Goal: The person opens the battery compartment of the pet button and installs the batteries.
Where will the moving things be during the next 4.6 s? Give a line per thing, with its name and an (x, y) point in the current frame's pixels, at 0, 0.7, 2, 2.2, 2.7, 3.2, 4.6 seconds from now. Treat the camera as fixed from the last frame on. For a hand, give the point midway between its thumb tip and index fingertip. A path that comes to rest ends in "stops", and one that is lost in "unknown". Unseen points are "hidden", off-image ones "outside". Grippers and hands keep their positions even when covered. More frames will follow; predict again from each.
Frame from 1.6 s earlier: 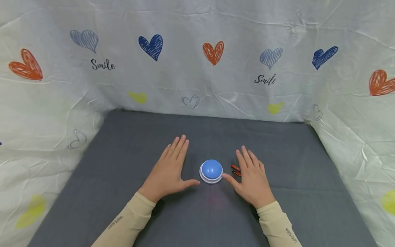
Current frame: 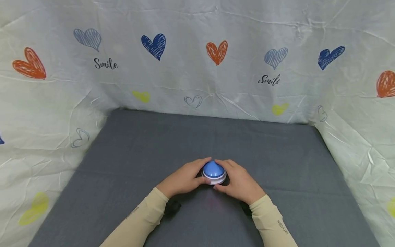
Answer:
right hand: (203, 172) (206, 164) (201, 168) (201, 170) (202, 172) (202, 169) (231, 167)

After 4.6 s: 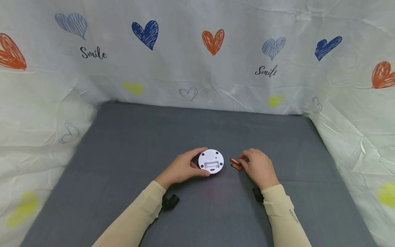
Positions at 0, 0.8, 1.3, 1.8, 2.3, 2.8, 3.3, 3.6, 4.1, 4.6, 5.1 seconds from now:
orange and black battery: (235, 161) (214, 163) (211, 164) stops
orange and black battery: (236, 167) hidden hidden hidden hidden hidden hidden (236, 166) (234, 165) (208, 165) (210, 166)
right hand: (228, 161) (204, 163) (206, 154) (206, 158) (205, 157) (204, 159) (204, 158) (222, 161) (220, 164) (194, 162) (194, 165)

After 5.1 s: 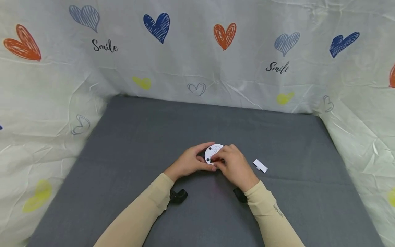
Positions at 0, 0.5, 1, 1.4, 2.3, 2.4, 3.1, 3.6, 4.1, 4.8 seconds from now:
white battery cover: (260, 166) (260, 166) (260, 166) (254, 164) (241, 160) (228, 159) (215, 163) (217, 163) stops
right hand: (201, 160) (208, 153) (207, 155) (226, 155) (230, 163) (218, 162) (207, 164) (213, 153) (212, 155) (213, 152)

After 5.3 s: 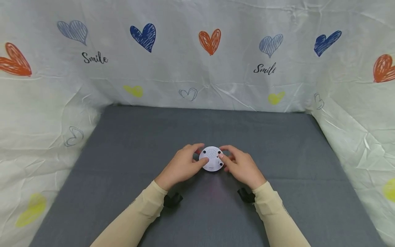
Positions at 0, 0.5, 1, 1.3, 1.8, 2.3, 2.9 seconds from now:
left hand: (195, 152) (195, 154) (192, 157) (193, 158) stops
right hand: (206, 151) (206, 156) (206, 161) (207, 162) (206, 160) (206, 162) (205, 164)

